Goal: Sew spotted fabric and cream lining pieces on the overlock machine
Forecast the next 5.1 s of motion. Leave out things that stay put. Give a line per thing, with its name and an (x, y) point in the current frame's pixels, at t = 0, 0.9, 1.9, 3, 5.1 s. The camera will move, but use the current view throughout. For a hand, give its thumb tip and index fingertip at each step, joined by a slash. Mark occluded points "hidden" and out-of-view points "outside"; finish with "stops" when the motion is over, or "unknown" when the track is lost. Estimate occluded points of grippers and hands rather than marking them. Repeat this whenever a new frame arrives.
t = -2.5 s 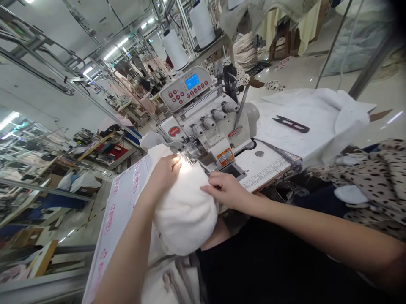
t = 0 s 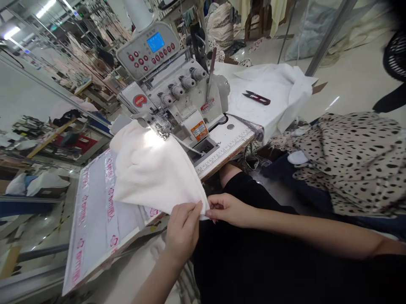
cream-lined spotted garment piece: (157, 171) (156, 172) (150, 160) (112, 149) (89, 291)
left hand: (196, 214)/(205, 203) (196, 218)/(204, 211) (158, 180)/(164, 167) (137, 133)/(143, 132) outside
right hand: (204, 214)/(211, 216) (208, 208)/(217, 215) (209, 178)/(204, 185) (200, 152)/(197, 154) unknown

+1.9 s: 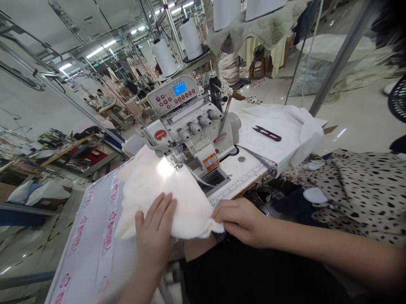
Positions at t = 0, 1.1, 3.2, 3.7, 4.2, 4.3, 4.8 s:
cream-lined spotted garment piece: (164, 194) (125, 173) outside outside outside outside outside
left hand: (169, 217)/(177, 202) (151, 159)/(157, 158) unknown
right hand: (224, 222)/(219, 231) (212, 185)/(208, 185) unknown

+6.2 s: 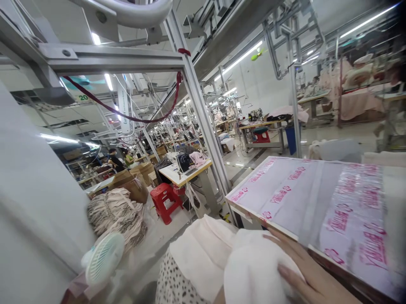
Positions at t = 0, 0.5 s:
cream-lined spotted garment piece: (260, 269) (281, 256)
right hand: (279, 269)/(268, 237) (327, 207)/(316, 209)

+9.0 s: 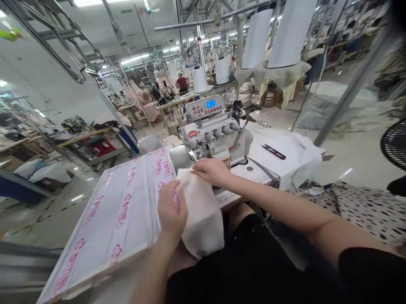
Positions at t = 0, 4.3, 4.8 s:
cream lining piece: (200, 211) (194, 192) (194, 192)
spotted fabric piece with white ears: hidden (302, 301) outside
right hand: (194, 170)/(194, 171) outside/(297, 303) outside

